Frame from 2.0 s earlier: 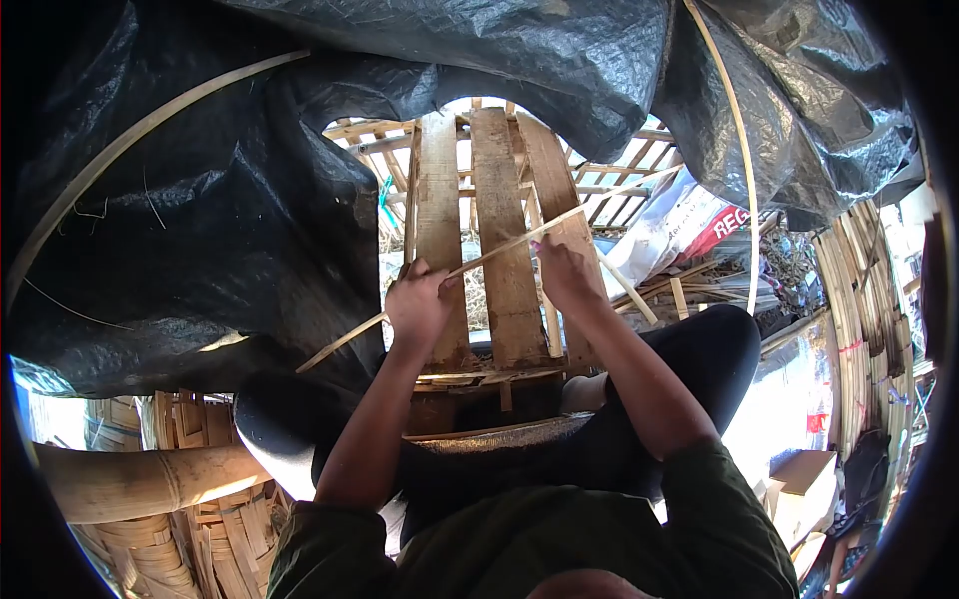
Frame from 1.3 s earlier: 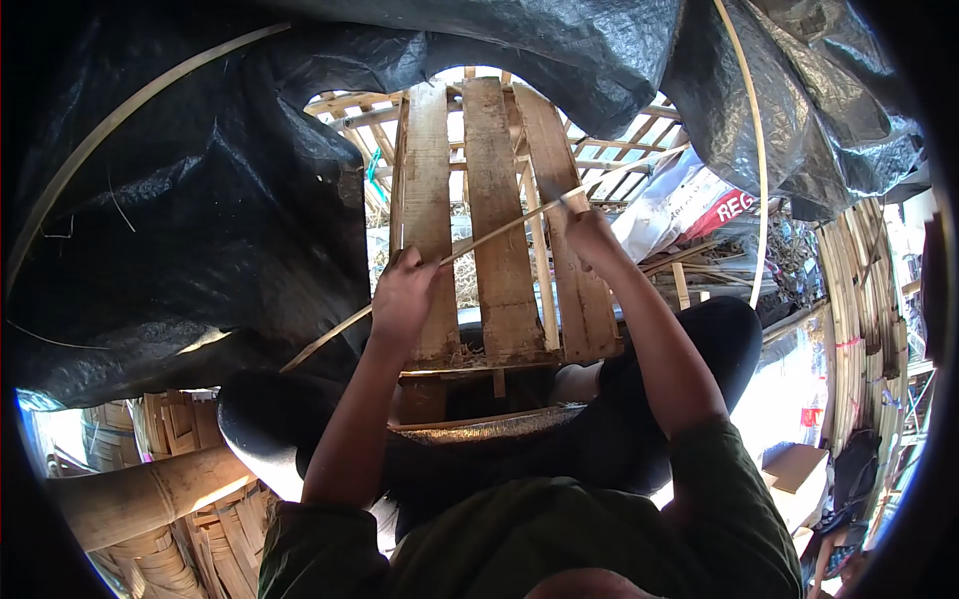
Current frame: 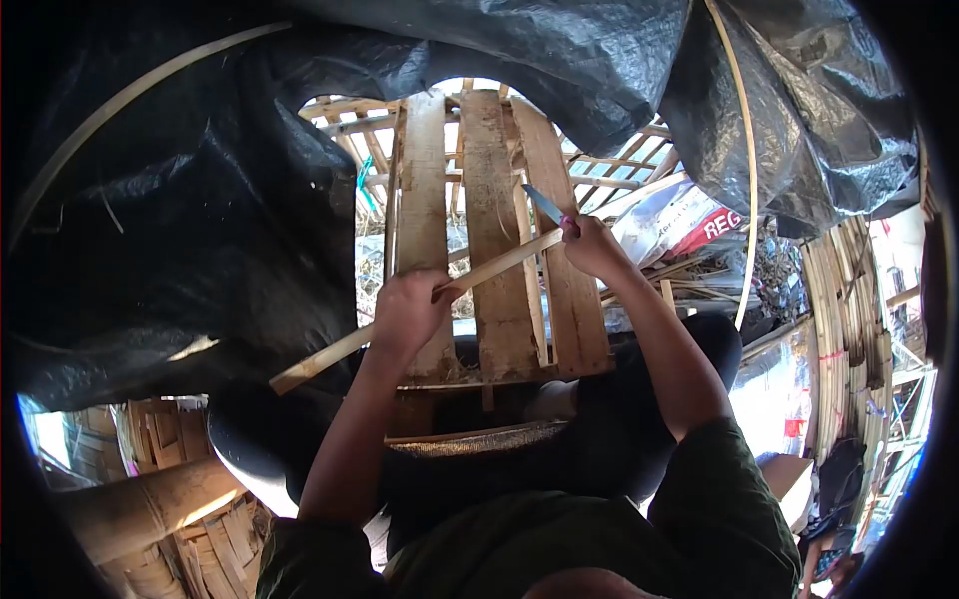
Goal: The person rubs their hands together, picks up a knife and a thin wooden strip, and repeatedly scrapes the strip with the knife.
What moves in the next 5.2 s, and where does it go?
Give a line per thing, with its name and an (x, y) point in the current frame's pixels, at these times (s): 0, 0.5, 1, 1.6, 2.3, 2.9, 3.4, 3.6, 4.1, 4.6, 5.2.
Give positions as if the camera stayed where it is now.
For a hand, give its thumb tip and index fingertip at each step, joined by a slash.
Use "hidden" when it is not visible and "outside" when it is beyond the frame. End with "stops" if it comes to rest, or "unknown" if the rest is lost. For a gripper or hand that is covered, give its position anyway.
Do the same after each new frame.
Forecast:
thin wooden strip: (479, 276) (490, 265) (494, 266) (501, 263) (504, 262) (499, 266) (500, 265) (500, 265) (498, 263) (493, 266) (488, 269)
knife with pink handle: (562, 220) (524, 238) (618, 163) (659, 160) (589, 205) (584, 215) (570, 209) (577, 207) (570, 198) (569, 180) (572, 177)
right hand: (565, 223)/(571, 234) (523, 252)/(534, 235) (595, 170)/(595, 174) (629, 160)/(625, 168) (582, 234)/(590, 223) (566, 228)/(585, 232) (553, 225)/(568, 226) (562, 223)/(574, 226) (550, 202)/(559, 215) (548, 185)/(550, 199) (557, 180)/(543, 183)

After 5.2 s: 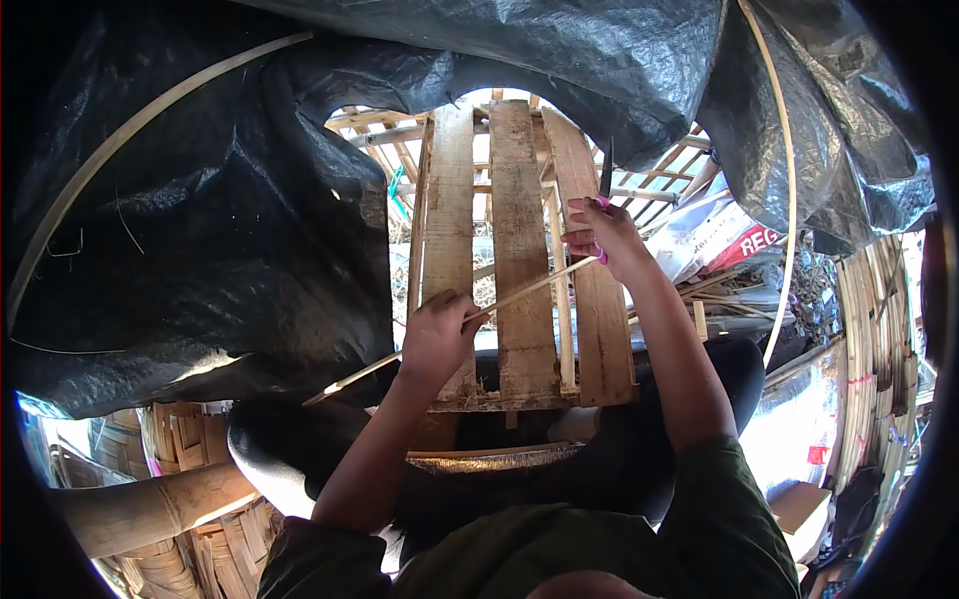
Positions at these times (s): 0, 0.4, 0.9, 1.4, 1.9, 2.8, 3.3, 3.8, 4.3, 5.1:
knife with pink handle: (604, 198) (600, 201) (622, 178) (650, 234) (636, 219) (634, 227) (633, 227) (612, 209) (613, 211) (568, 262)
right hand: (587, 201)/(573, 203) (587, 205)/(584, 206) (603, 186)/(597, 185) (655, 238)/(656, 237) (645, 227)/(641, 224) (644, 228)/(643, 228) (646, 225)/(642, 226) (620, 212)/(615, 208) (621, 213)/(625, 215) (576, 263)/(582, 279)

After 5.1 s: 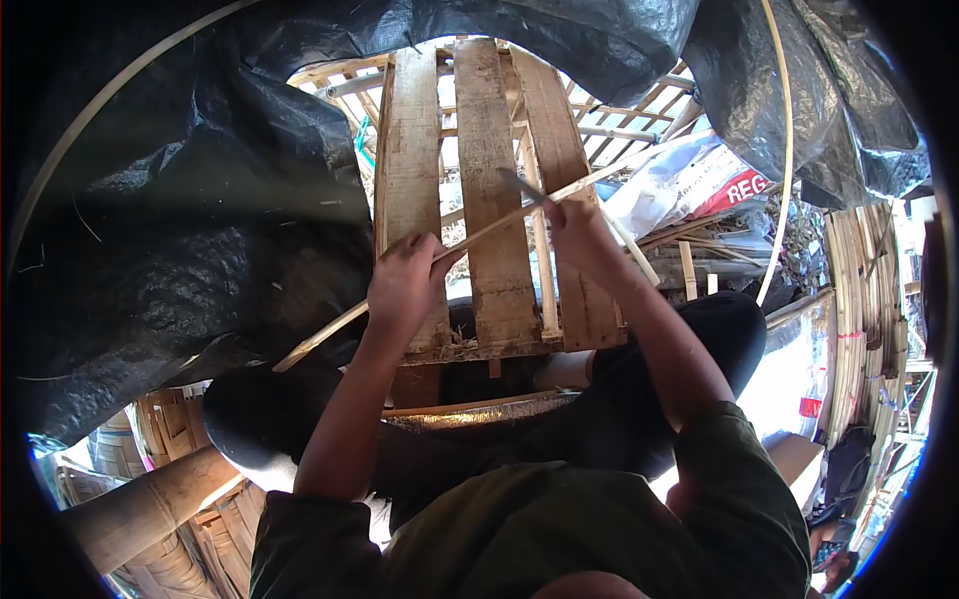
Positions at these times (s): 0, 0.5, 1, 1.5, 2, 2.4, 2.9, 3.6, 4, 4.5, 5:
knife with pink handle: (544, 201) (518, 218) (567, 188) (572, 186) (548, 205) (565, 241) (558, 202) (547, 208) (567, 183) (548, 195) (533, 199)
right hand: (553, 201)/(561, 218) (524, 216)/(534, 232) (569, 184)/(579, 202) (575, 186)/(582, 196) (541, 221)/(561, 213) (563, 265)/(584, 253) (550, 223)/(570, 227) (556, 202)/(565, 220) (561, 187)/(568, 199) (555, 194)/(560, 208) (539, 207)/(546, 219)

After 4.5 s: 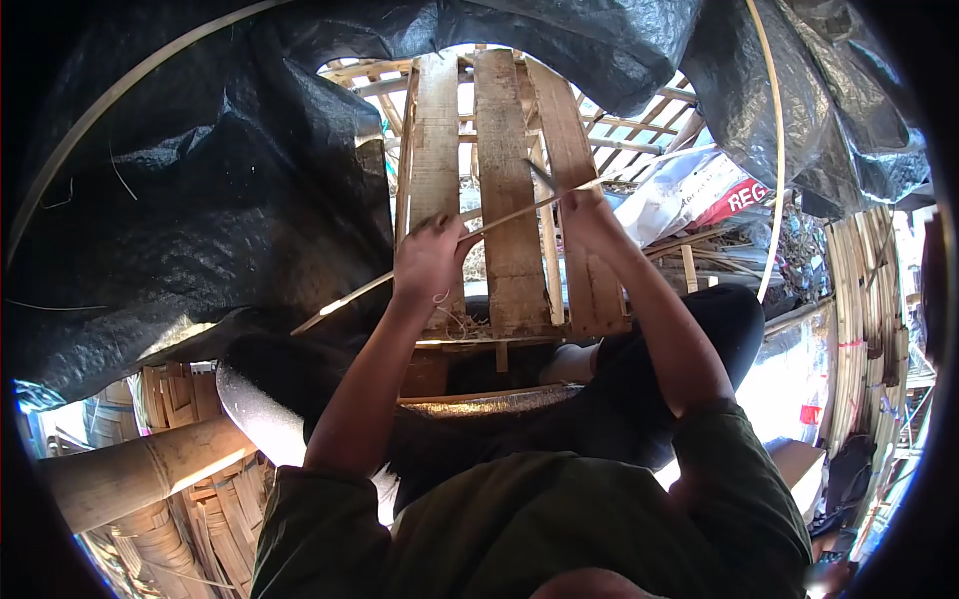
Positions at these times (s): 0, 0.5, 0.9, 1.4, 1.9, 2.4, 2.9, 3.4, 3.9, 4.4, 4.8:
knife with pink handle: (559, 190) (545, 193) (526, 204) (512, 210) (447, 271) (461, 283) (570, 199) (579, 195) (558, 219) (559, 196) (531, 196)
left hand: (479, 237)/(456, 237) (478, 235)/(457, 233) (479, 234)/(459, 232) (476, 233)/(462, 226) (486, 229)/(462, 230) (488, 228)/(465, 227) (485, 230)/(464, 227) (485, 230)/(463, 227) (486, 229)/(463, 228) (491, 244)/(480, 214) (507, 249)/(496, 213)
right hand: (565, 188)/(570, 203) (551, 200)/(557, 212) (537, 198)/(544, 214) (497, 222)/(515, 243) (438, 298)/(461, 294) (447, 322)/(473, 312) (551, 230)/(569, 234) (561, 216)/(581, 228) (553, 234)/(572, 242) (543, 217)/(561, 208) (515, 210)/(540, 205)

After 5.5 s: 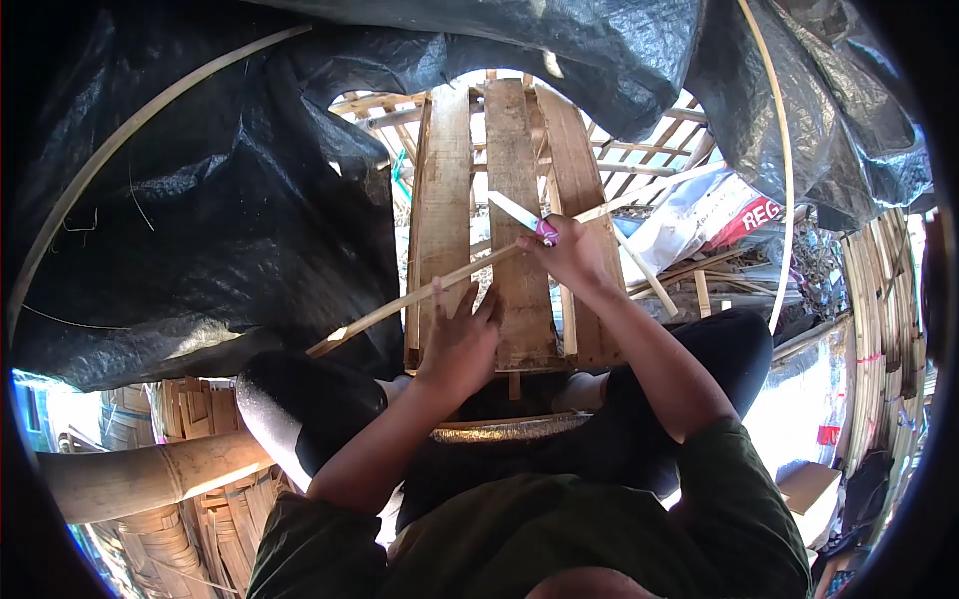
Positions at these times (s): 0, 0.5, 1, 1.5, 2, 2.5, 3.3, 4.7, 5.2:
knife with pink handle: (539, 226) (538, 228) (538, 228) (538, 228) (602, 214) (586, 212) (577, 220) (592, 213) (534, 242)
left hand: (498, 334)/(498, 296) (487, 330)/(487, 312) (478, 343)/(473, 339) (485, 294)/(488, 282) (475, 279)/(472, 272) stops
right hand: (520, 242)/(545, 237) (519, 242)/(544, 240) (521, 243)/(546, 242) (523, 246)/(545, 240) (602, 213)/(604, 221) (587, 207)/(594, 225) (578, 213)/(592, 238) (586, 212)/(594, 238) (537, 237)/(547, 254)

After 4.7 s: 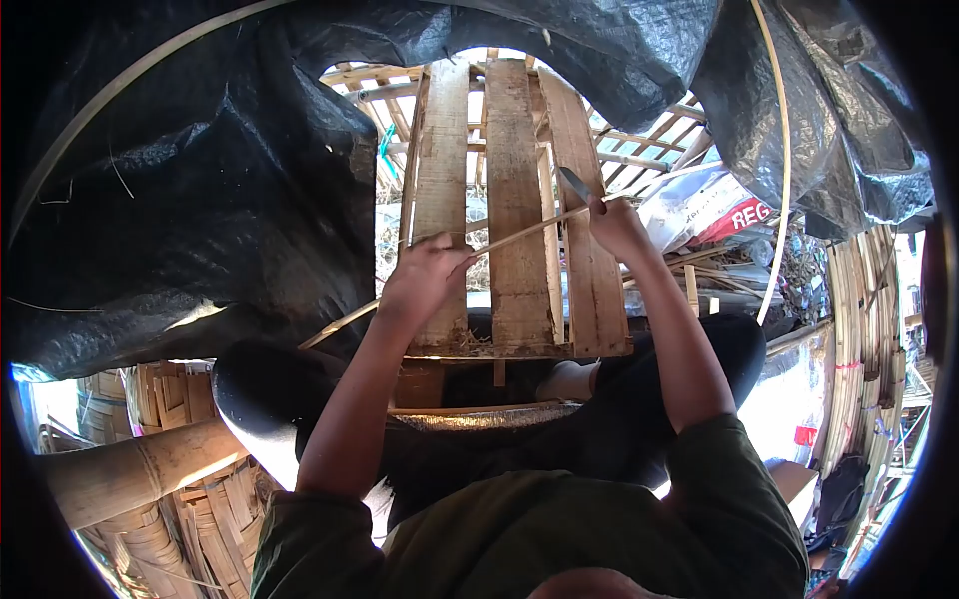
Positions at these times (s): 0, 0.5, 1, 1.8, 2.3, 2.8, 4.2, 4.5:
thin wooden strip: (511, 238) (507, 239) (523, 235) (529, 231) (523, 234) (522, 237) (501, 241) (515, 226)
knife with pink handle: (592, 201) (533, 225) (606, 192) (594, 205) (604, 195) (546, 212) (569, 210) (593, 193)
right hand: (586, 199)/(591, 226) (537, 221)/(545, 239) (606, 189)/(610, 208) (595, 204)/(603, 210) (605, 192)/(613, 211) (547, 208)/(563, 228) (560, 214)/(580, 224) (589, 198)/(601, 195)

